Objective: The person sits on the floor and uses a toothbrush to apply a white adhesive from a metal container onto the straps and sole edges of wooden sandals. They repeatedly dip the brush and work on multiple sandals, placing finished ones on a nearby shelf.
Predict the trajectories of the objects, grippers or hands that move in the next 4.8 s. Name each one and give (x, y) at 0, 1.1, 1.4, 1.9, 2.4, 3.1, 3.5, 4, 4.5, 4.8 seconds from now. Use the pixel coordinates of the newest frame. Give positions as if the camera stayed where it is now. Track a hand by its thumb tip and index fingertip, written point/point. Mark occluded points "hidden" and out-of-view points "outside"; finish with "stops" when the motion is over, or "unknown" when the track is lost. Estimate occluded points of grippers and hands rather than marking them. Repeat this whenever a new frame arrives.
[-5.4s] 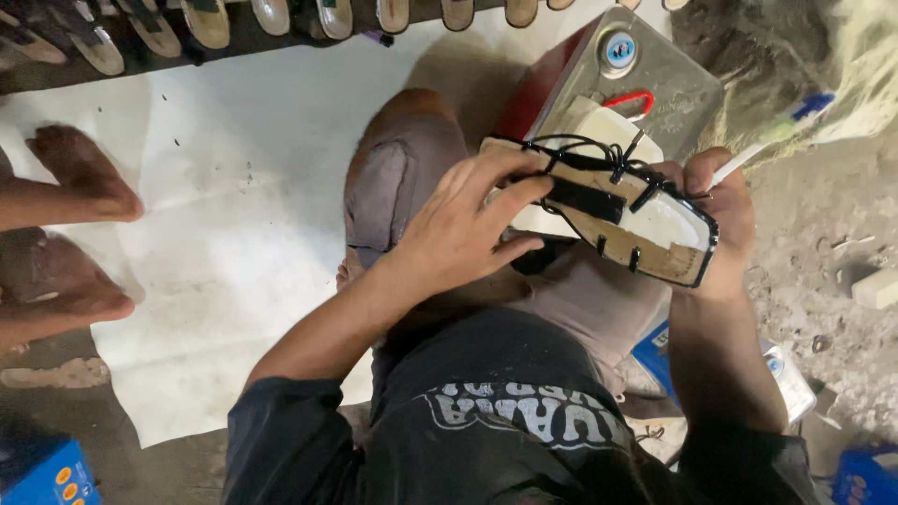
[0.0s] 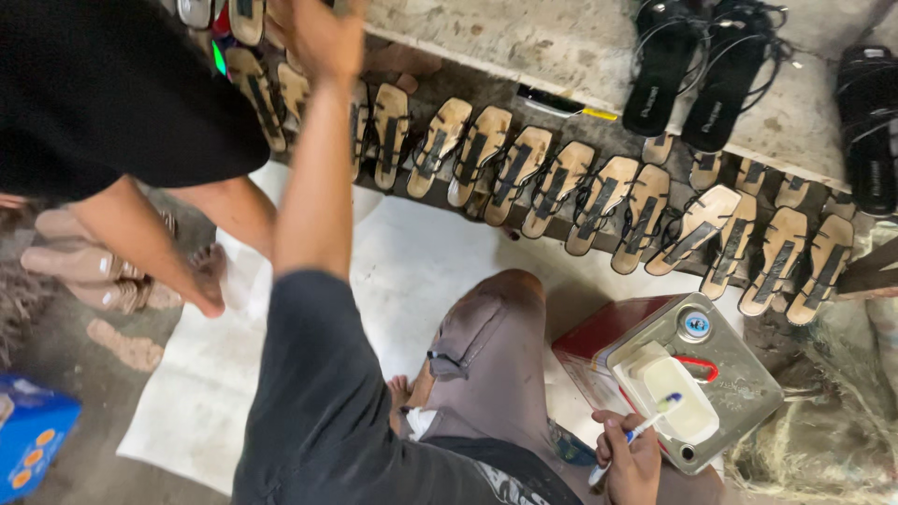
white and blue toothbrush: (634, 433) (725, 433) (684, 433) (677, 425) (662, 411) (641, 460) (683, 420) (677, 413) (631, 462) (643, 456)
black strappy sandal with tan sole: (662, 63) (644, 332) (601, 343) (599, 359) (602, 364) (599, 382) (541, 411) (554, 362) (591, 378) (599, 375)
left hand: outside (611, 385)/(619, 362) (582, 295)/(597, 282) (604, 336)/(603, 306) (605, 335)/(604, 308) (592, 326)/(591, 316) (552, 354)/(558, 338) (574, 379)/(571, 316) (579, 432)/(590, 409) (580, 426)/(600, 423)
right hand: (610, 421)/(619, 424) (651, 397)/(675, 417) (618, 407)/(637, 422) (617, 413)/(631, 425) (621, 408)/(621, 409) (598, 438)/(620, 420) (694, 440)/(697, 430) (682, 432)/(680, 420) (634, 475)/(639, 462) (649, 469)/(659, 463)

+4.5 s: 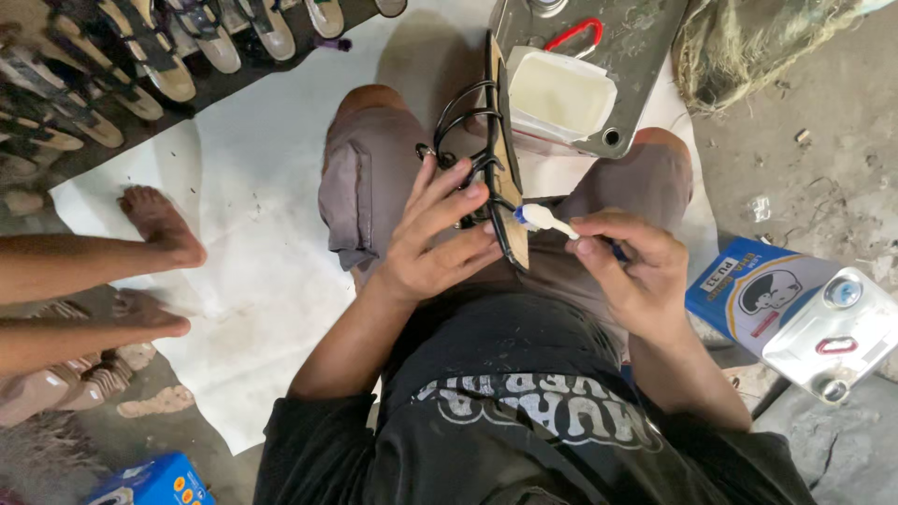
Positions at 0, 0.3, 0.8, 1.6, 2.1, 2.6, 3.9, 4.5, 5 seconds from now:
white and blue toothbrush: (575, 233) (580, 222) (583, 254) (592, 239) (592, 244) (609, 232) (605, 105) (587, 217) (583, 236)
black strappy sandal with tan sole: (502, 161) (504, 153) (517, 167) (542, 229) (542, 239) (545, 274) (496, 249) (526, 260) (528, 261)
left hand: (506, 245)/(488, 228) (498, 244)/(508, 234) (512, 258)/(509, 249) (537, 294)/(519, 216) (535, 298)/(514, 188) (523, 298)/(516, 183) (446, 176)/(505, 188) (492, 208)/(505, 157) (498, 216)/(507, 157)
right hand: (584, 244)/(582, 227) (594, 229)/(598, 219) (584, 252)/(590, 244) (592, 242)/(598, 235) (600, 246)/(604, 236) (612, 231)/(623, 226) (607, 112)/(605, 105) (595, 226)/(595, 209) (590, 237)/(592, 227)

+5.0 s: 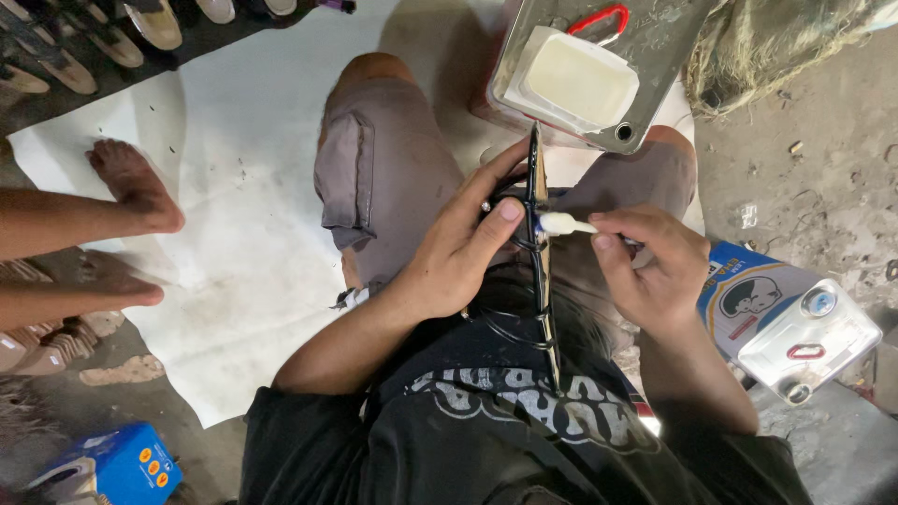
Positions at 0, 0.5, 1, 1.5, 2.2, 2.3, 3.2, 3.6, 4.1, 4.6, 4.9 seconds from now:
white and blue toothbrush: (595, 229) (591, 237) (596, 248) (585, 232) (624, 244) (633, 237) (601, 201) (651, 116) (666, 151) (613, 176) (581, 224)
black strappy sandal with tan sole: (542, 252) (538, 254) (540, 252) (540, 249) (515, 170) (533, 145) (541, 94) (504, 136) (510, 149) (552, 182) (543, 169)
left hand: (515, 204)/(523, 142) (510, 205)/(518, 142) (506, 195)/(515, 137) (500, 189)/(517, 140) (417, 98)/(458, 34) (398, 99)/(438, 59) (489, 124)/(547, 130) (465, 155)/(506, 161) (460, 163)/(513, 207) (513, 215)/(548, 168) (504, 212)/(535, 159)
right hand: (602, 230)/(606, 220) (594, 238)/(599, 230) (601, 247)/(605, 237) (589, 237)/(596, 227) (575, 273)/(564, 249) (576, 261)/(571, 236) (577, 220)/(572, 194) (669, 129)/(667, 113) (672, 147)/(671, 139) (614, 190)/(619, 177) (590, 222)/(591, 218)

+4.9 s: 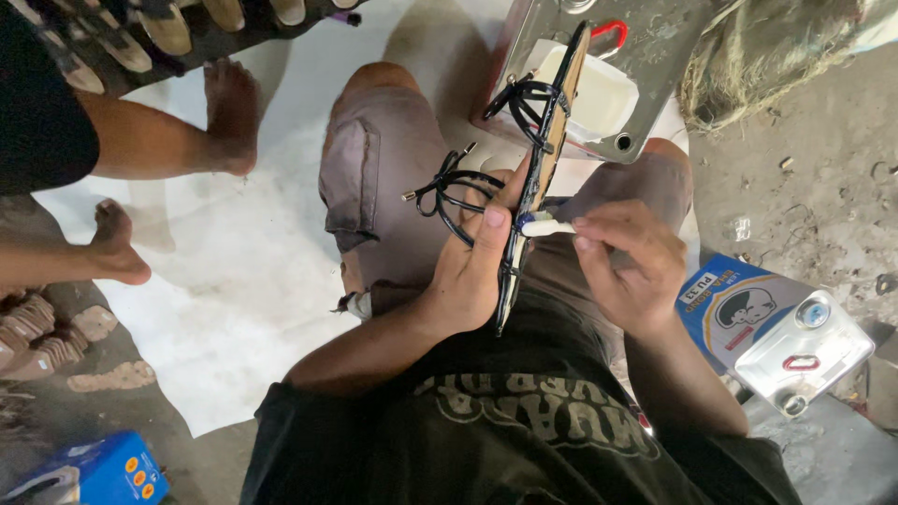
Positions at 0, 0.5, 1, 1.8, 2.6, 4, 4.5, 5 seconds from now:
white and blue toothbrush: (575, 227) (585, 233) (545, 251) (615, 196) (590, 217) (589, 253) (571, 272) (560, 283)
black strappy sandal with tan sole: (539, 171) (541, 171) (513, 156) (512, 139) (535, 160) (534, 156) (521, 155) (508, 150)
left hand: (499, 213)/(531, 161) (498, 220)/(529, 164) (452, 175)/(512, 193) (474, 157)/(499, 114) (502, 192)/(527, 141) (502, 189)/(523, 130) (483, 175)/(512, 119) (458, 161)/(496, 108)
right hand: (584, 225)/(585, 221) (594, 231)/(596, 227) (565, 244)/(560, 236) (624, 205)/(619, 190) (602, 220)/(604, 212) (598, 251)/(600, 245) (580, 267)/(585, 264) (574, 277)/(573, 274)

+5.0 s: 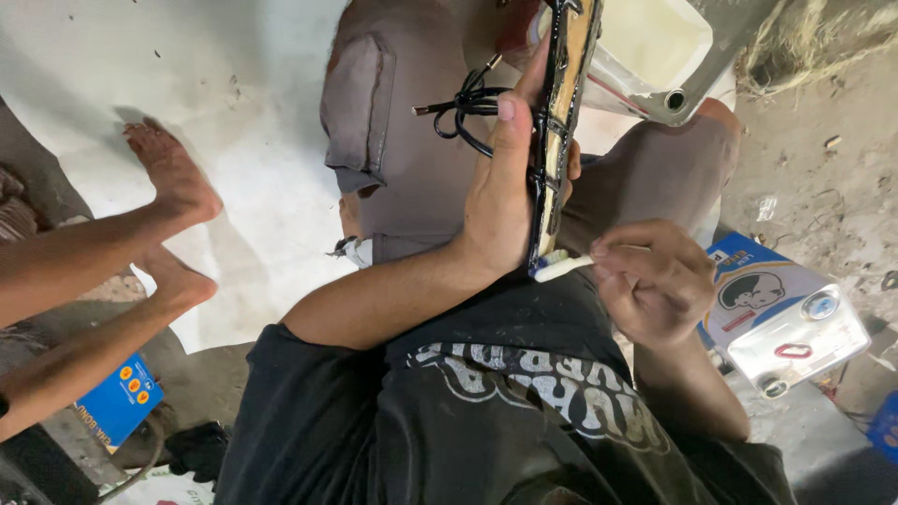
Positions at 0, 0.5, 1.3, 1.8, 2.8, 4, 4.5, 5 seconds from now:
white and blue toothbrush: (592, 260) (625, 281) (746, 124) (799, 115) (671, 176) (617, 232) (685, 166) (708, 147)
black strappy sandal with tan sole: (561, 98) (548, 74) (645, 100) (590, 106) (549, 102) (579, 148) (605, 189) (601, 229)
left hand: (503, 108)/(549, 41) (486, 89)/(561, 76) (602, 179)/(621, 101) (590, 161)/(571, 86) (525, 153)/(523, 156) (558, 188)/(571, 147) (571, 215)/(630, 140) (590, 212)/(647, 98)
right hand: (607, 255)/(609, 252) (582, 278)/(612, 242) (692, 125)/(712, 116) (751, 144)/(774, 120) (675, 186)/(679, 167) (622, 241)/(628, 229) (679, 171)/(699, 158) (707, 154)/(727, 143)

